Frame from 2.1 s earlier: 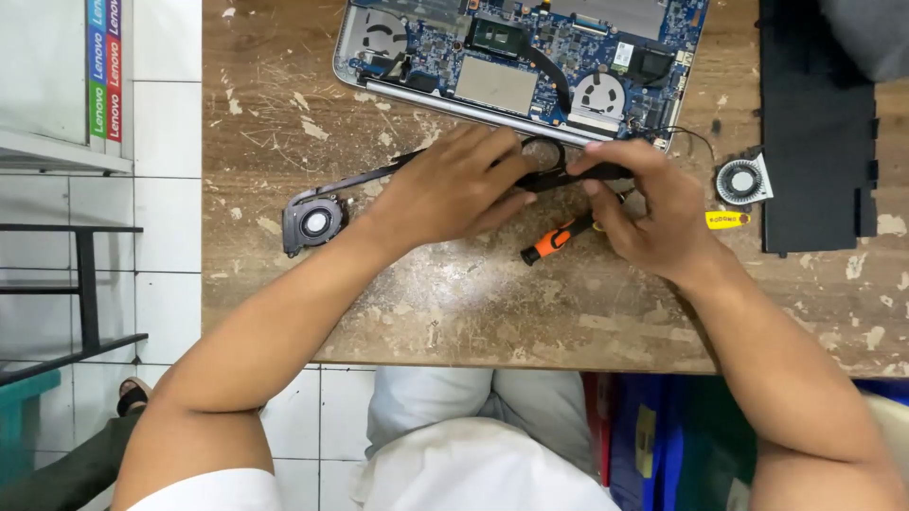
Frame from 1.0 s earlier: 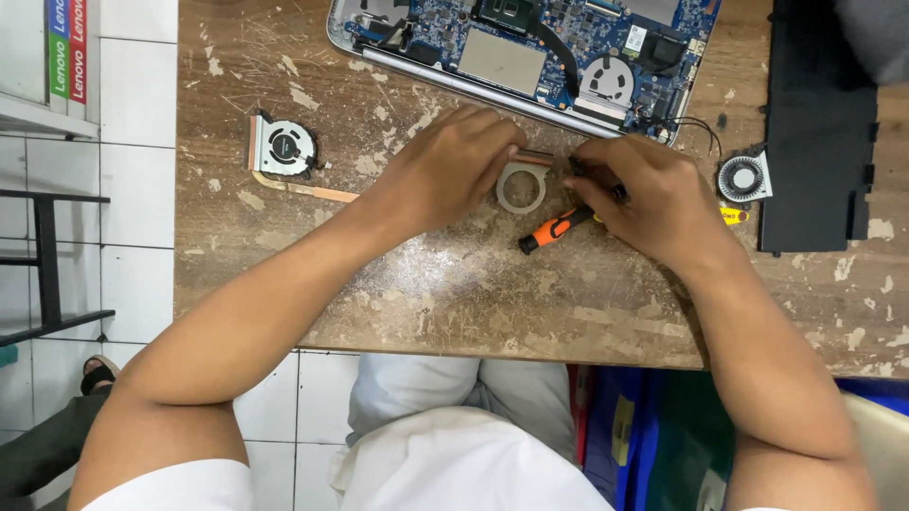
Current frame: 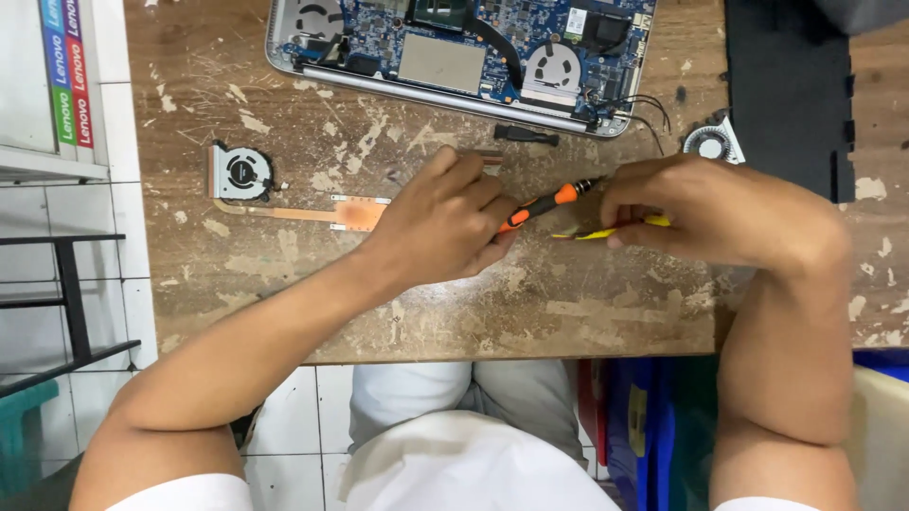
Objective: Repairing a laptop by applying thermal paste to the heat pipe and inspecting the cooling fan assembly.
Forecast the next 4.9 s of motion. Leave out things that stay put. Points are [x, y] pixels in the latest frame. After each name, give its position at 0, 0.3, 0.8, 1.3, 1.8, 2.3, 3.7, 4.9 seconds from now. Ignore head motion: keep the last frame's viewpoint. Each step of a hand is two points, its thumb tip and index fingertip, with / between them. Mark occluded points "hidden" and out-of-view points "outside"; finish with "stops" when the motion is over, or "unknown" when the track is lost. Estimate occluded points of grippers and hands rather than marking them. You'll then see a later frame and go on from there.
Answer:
orange and black screwdriver: [540, 206] [478, 134] [352, 130] stops
small yellow-handled brush: [616, 230] [602, 235] [545, 191] [484, 180] [461, 190] [469, 210] [496, 193] [505, 237]
left hand: [514, 228]/[492, 218] [444, 154]/[446, 112] [399, 159]/[389, 85] [454, 215]/[466, 159] [447, 217]/[461, 168] [442, 224]/[468, 169] [433, 202]/[465, 167] [428, 201]/[464, 173]
right hand: [618, 239]/[613, 238] [609, 242]/[596, 242] [576, 189]/[553, 187] [521, 187]/[519, 178] [500, 187]/[493, 185] [512, 203]/[503, 208] [511, 187]/[515, 196] [512, 223]/[512, 225]

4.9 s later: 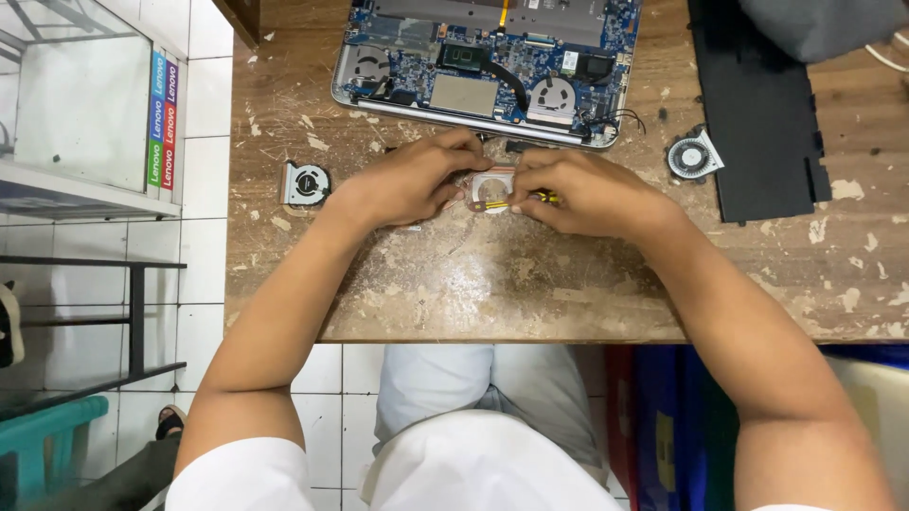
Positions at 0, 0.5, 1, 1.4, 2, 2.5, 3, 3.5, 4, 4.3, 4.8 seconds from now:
small yellow-handled brush: [514, 203] [519, 207] [525, 174] [546, 187] [509, 197] [513, 174] [536, 173] [529, 171] [534, 178] [542, 168] [540, 182]
left hand: [456, 194]/[485, 173] [447, 197]/[481, 171] [439, 200]/[471, 173] [432, 203]/[466, 174] [437, 195]/[471, 169] [446, 192]/[485, 164] [444, 194]/[477, 166] [443, 193]/[478, 162] [446, 191]/[481, 163] [451, 191]/[487, 164] [456, 191]/[489, 162]
right hand: [524, 210]/[525, 213] [522, 215]/[524, 216] [526, 181]/[534, 181] [548, 197]/[550, 191] [510, 205]/[512, 206] [513, 183]/[516, 180] [550, 184]/[557, 182] [544, 183]/[548, 186] [544, 184]/[550, 184] [550, 178]/[561, 175] [550, 191]/[554, 198]

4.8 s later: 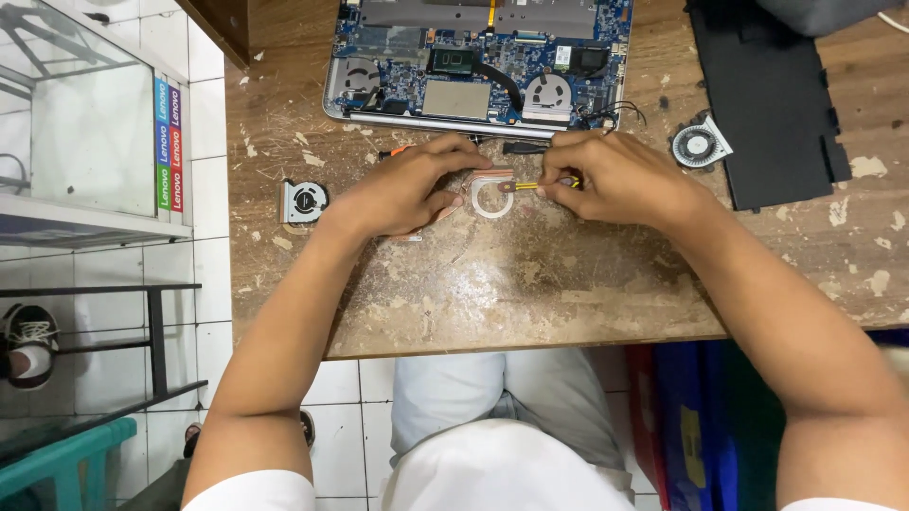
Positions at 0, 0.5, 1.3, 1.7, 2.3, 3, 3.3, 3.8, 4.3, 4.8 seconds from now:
small yellow-handled brush: [541, 185] [519, 176] [516, 188] [507, 181] [508, 185] [561, 166] [519, 176] [512, 203] [515, 211] [506, 198]
left hand: [456, 200]/[488, 167] [456, 202]/[486, 167] [449, 200]/[484, 168] [453, 198]/[484, 165] [452, 201]/[484, 168] [441, 201]/[479, 173] [434, 205]/[474, 171] [437, 206]/[472, 175] [433, 210]/[474, 176] [438, 203]/[478, 172]
right hand: [552, 193]/[557, 199] [530, 186]/[537, 189] [523, 192]/[528, 200] [522, 189]/[524, 194] [521, 194]/[522, 196] [563, 171]/[568, 172] [534, 187]/[535, 187] [521, 208]/[528, 209] [529, 215]/[528, 217] [518, 205]/[521, 206]

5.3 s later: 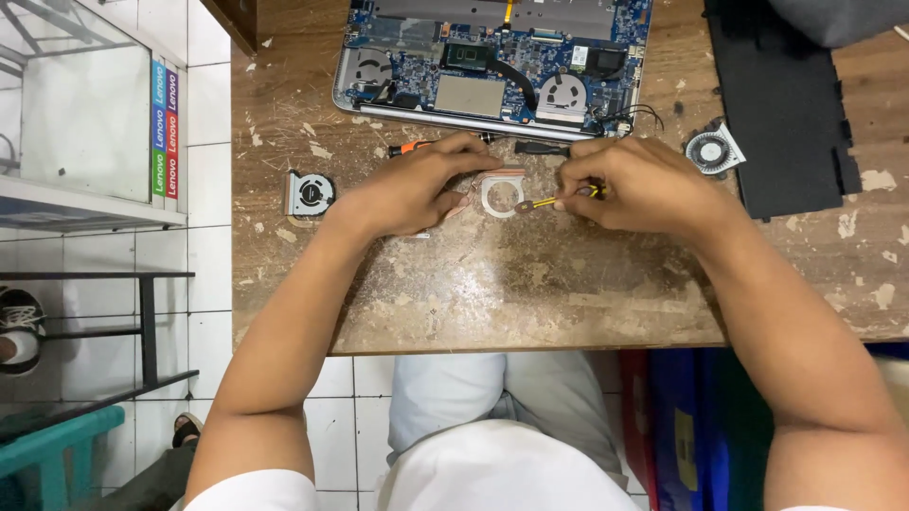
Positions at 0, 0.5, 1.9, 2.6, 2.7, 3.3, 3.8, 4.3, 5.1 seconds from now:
small yellow-handled brush: [560, 199] [544, 179] [556, 177] [550, 166] [553, 165] [545, 179] [524, 177] [525, 184] [518, 183]
left hand: [456, 201]/[497, 168] [462, 201]/[501, 167] [477, 195]/[495, 170] [479, 183]/[493, 167] [479, 183]/[493, 167] [483, 183]/[497, 166] [479, 199]/[499, 167] stops
right hand: [576, 205]/[576, 211] [556, 185]/[559, 192] [557, 184]/[570, 175] [553, 170]/[570, 171] [556, 168]/[573, 171] [558, 184]/[565, 188] [533, 184]/[546, 186] [533, 186]/[544, 191] [527, 189]/[540, 191]

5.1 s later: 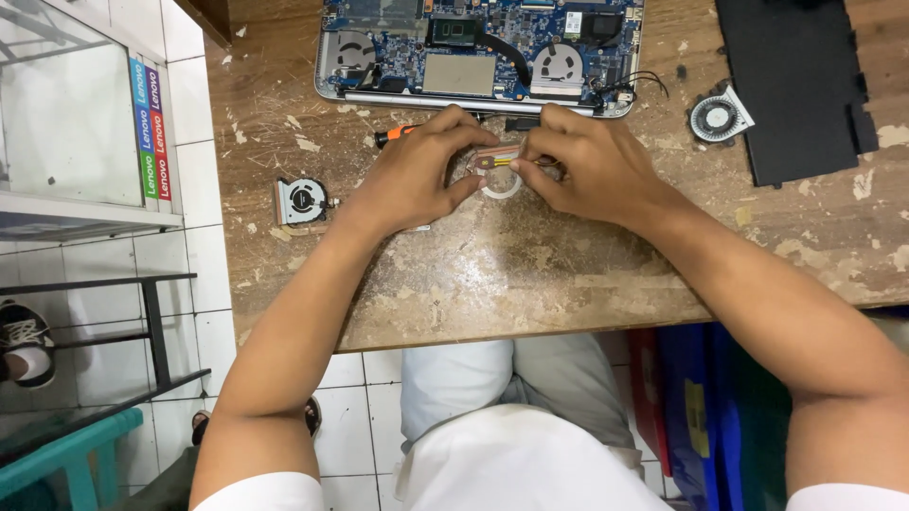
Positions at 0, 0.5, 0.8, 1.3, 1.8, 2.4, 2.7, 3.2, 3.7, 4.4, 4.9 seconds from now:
copper heat pipe assembly with fan: [406, 214] [408, 215] [409, 214] [410, 214] [406, 212] [405, 214] [405, 216] [398, 218] [399, 223] [400, 226] [395, 234]
small yellow-handled brush: [516, 162] [518, 161] [526, 156] [532, 160] [538, 155] [533, 155] [511, 164] [503, 157] [490, 189] stops
left hand: [478, 184]/[493, 145] [480, 184]/[495, 145] [482, 185]/[494, 145] [481, 184]/[496, 146] [479, 185]/[494, 147] [478, 181]/[494, 147] [477, 183]/[491, 147] [440, 198]/[481, 153] [435, 204]/[485, 151] [417, 205]/[476, 151] [404, 219]/[464, 167]
right hand: [525, 167]/[539, 169] [532, 168]/[542, 168] [533, 162]/[550, 159] [542, 165]/[555, 167] [552, 158]/[564, 162] [544, 163]/[558, 163] [520, 172]/[531, 174] [500, 163]/[521, 168] [501, 191]/[518, 190] [486, 195]/[505, 196] [490, 195]/[513, 191]

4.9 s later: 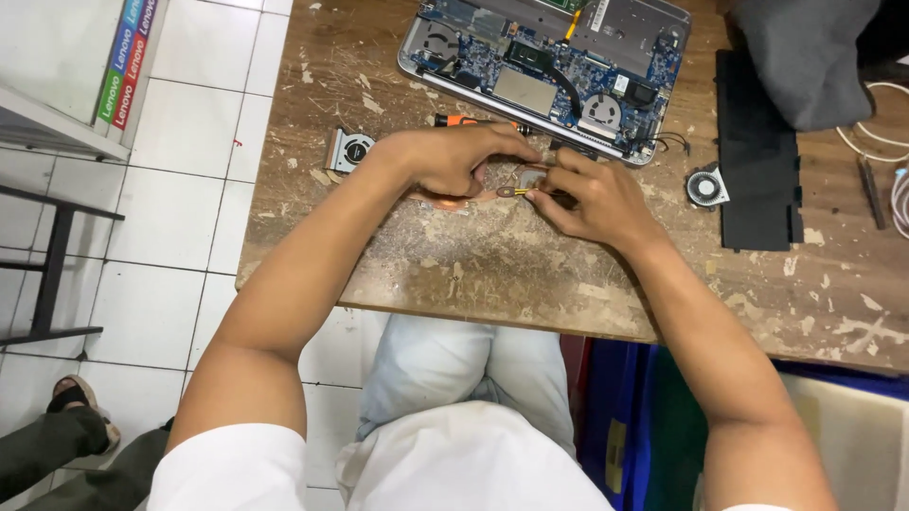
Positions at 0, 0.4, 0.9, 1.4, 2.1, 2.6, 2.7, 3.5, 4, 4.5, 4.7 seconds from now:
small yellow-handled brush: [528, 192] [526, 188] [547, 180] [535, 188] [535, 188] [524, 192] [524, 189] [538, 193] stops
left hand: [463, 190]/[527, 162] [452, 191]/[520, 162] [457, 177]/[496, 166] [458, 197]/[459, 195] [462, 200]/[461, 196] [455, 200]/[453, 198] [453, 201]/[451, 198] [466, 215]/[460, 218] [453, 218]/[447, 219] [466, 212]/[454, 217] [459, 221]/[457, 216]

